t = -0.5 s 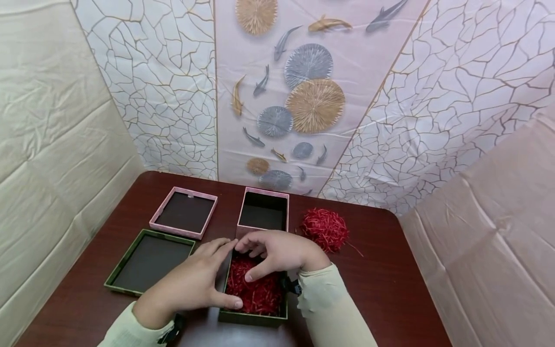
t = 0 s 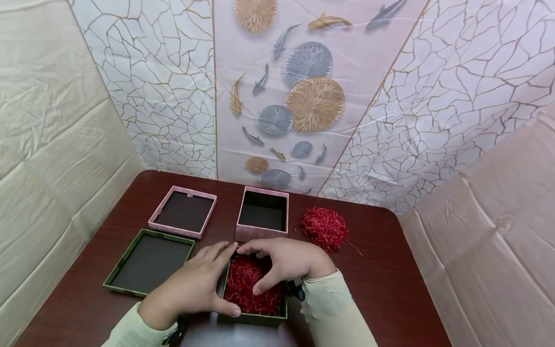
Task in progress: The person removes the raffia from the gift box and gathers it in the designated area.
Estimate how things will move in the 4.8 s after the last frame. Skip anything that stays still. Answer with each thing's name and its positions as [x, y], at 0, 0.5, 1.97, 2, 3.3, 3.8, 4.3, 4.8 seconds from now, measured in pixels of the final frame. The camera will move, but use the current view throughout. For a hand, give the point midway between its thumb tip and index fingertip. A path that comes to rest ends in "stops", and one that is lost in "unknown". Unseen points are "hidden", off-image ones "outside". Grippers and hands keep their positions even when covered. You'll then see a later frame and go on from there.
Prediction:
bunch of red raffia: [252, 287] [251, 290] [245, 295] [245, 294] [249, 286] [248, 274] [261, 250] [297, 238]
right hand: [252, 269] [245, 275] [242, 298] [242, 298] [251, 283] [249, 269] [266, 244] [304, 235]

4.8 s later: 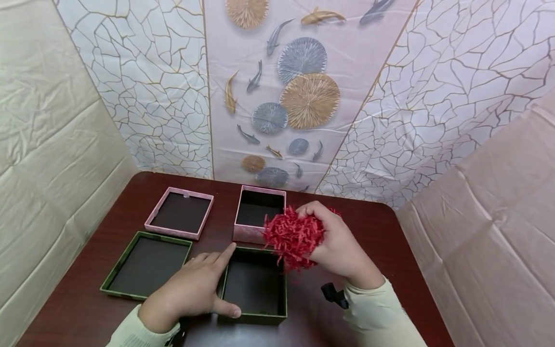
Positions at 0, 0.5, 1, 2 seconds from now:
bunch of red raffia: [294, 237] [333, 248] [335, 268] [325, 284]
right hand: [301, 233] [335, 243] [339, 260] [325, 278]

